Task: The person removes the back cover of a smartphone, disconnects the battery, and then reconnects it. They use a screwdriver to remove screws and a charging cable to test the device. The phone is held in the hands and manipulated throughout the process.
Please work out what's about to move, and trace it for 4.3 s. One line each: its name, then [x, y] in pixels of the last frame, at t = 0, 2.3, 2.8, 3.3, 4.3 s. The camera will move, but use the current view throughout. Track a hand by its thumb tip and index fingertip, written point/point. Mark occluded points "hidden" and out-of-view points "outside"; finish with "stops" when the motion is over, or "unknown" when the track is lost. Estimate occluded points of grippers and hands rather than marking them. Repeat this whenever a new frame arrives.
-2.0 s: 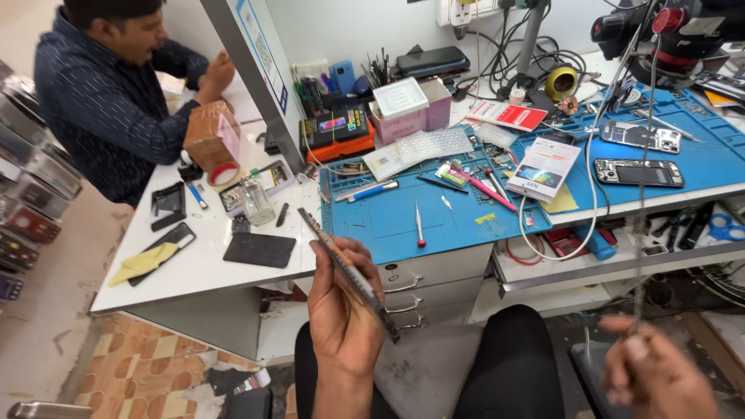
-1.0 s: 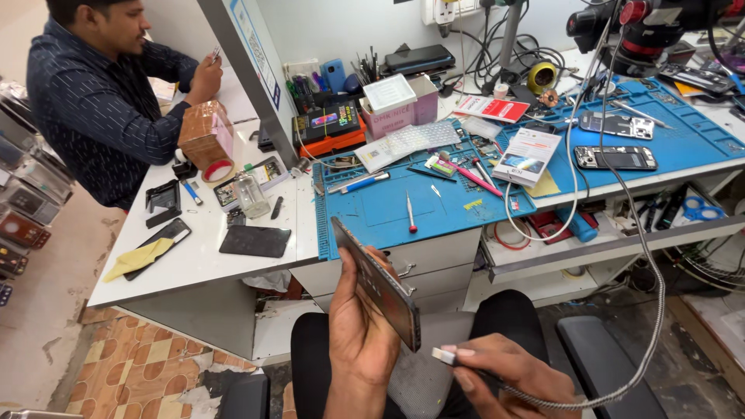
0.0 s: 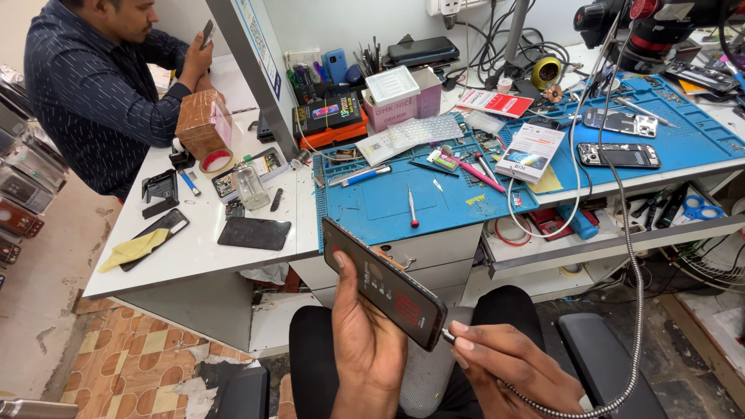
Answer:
backless black smartphone: [384, 284] hidden hidden [420, 269] [383, 316]
braided metal charging cable: [639, 285] [554, 120] stops

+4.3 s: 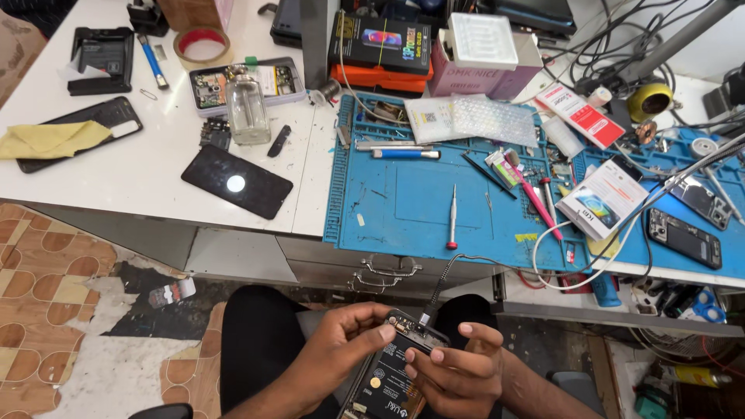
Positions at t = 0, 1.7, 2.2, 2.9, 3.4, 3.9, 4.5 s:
backless black smartphone: [389, 375] hidden hidden [437, 282] [404, 302] [441, 377] [440, 376]

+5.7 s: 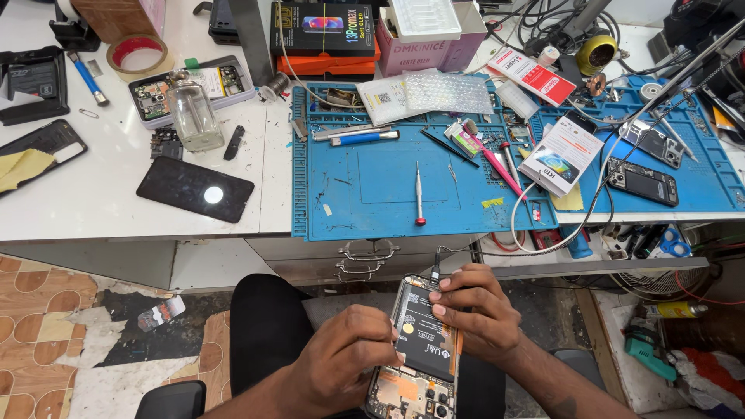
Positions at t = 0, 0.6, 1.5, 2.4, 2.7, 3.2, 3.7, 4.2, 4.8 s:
backless black smartphone: [419, 351] [398, 316] [375, 284] [369, 287] [368, 289] stops
left hand: [409, 374]/[395, 358] [388, 332]/[373, 314] [356, 256]/[364, 257] [353, 252]/[361, 258] [353, 254]/[360, 259] [354, 255]/[361, 263] stops
right hand: [424, 327]/[437, 312] [416, 307]/[418, 292] [389, 304]/[398, 304] [409, 265]/[393, 289] [406, 268]/[394, 290] [405, 270]/[396, 291] [405, 270]/[397, 293] [399, 281]/[392, 298] [387, 314]/[382, 317]

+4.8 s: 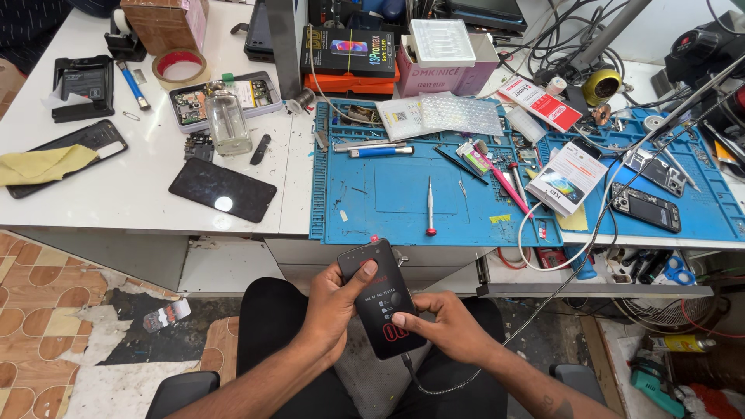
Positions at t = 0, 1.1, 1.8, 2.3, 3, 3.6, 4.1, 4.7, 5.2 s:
backless black smartphone: [382, 299] [392, 284] [346, 286] [387, 311] [406, 327] [407, 331] [408, 336] [383, 322] [369, 314]
left hand: [372, 263]/[377, 272] [385, 271]/[389, 269] [361, 289]/[362, 244] [396, 308]/[410, 283] [412, 350]/[416, 350] [415, 357]/[415, 361] [414, 363]/[413, 359] [394, 321]/[417, 310] [373, 298]/[400, 297]
right hand: [396, 319]/[391, 323] [405, 308]/[401, 296] [398, 323]/[402, 336] [425, 308]/[427, 294] [426, 330]/[430, 312] [423, 338]/[427, 319] [428, 347]/[431, 325] [428, 330]/[441, 320] [416, 369]/[410, 346]

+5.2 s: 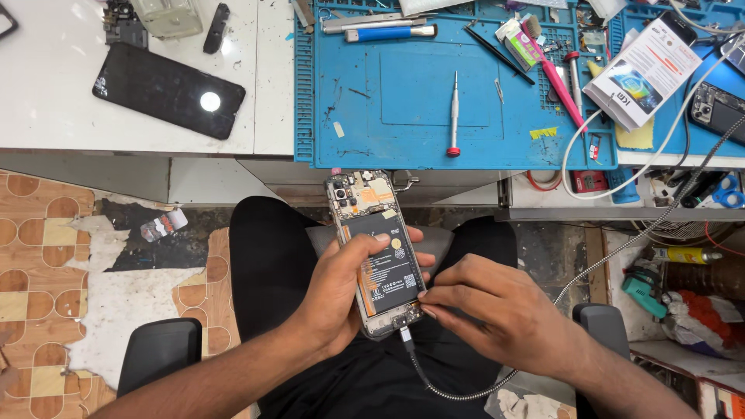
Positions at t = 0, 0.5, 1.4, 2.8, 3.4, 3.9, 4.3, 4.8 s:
backless black smartphone: [376, 255] [377, 257] [370, 255] outside outside outside outside outside
left hand: [381, 238]/[414, 233] [381, 240]/[411, 239] [374, 240]/[401, 234] outside/[233, 411] outside outside outside outside
right hand: [431, 320]/[426, 297] [428, 325]/[424, 302] [428, 313]/[430, 288] outside/[351, 411] outside outside outside outside

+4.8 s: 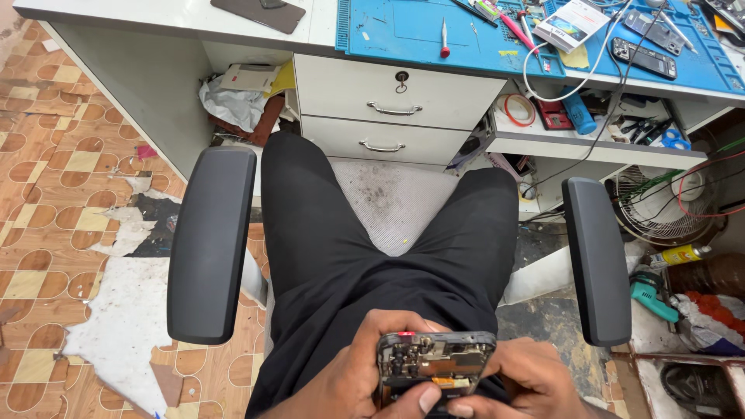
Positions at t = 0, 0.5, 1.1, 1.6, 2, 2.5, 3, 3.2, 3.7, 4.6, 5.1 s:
backless black smartphone: [431, 382] [438, 387] [434, 381] [418, 369] [402, 345] [412, 360] [421, 367] [427, 377] [423, 368] [400, 344] [401, 347]
left hand: [431, 386]/[424, 325] [436, 399]/[423, 328] [431, 384]/[422, 321] [412, 372]/[411, 308] [393, 325]/[411, 286] [394, 327]/[427, 278] [403, 350]/[441, 297] [412, 382]/[449, 316] [407, 375]/[440, 314] [371, 291]/[415, 278] [382, 305]/[414, 282]
right hand: [462, 400]/[467, 375] [470, 411]/[478, 390] [464, 409]/[472, 396] [452, 392]/[458, 367] [434, 351]/[449, 320] [439, 350]/[441, 331] [438, 369]/[444, 355] [455, 382]/[448, 372] [443, 372]/[452, 357] [436, 339]/[437, 314] [432, 345]/[436, 316]

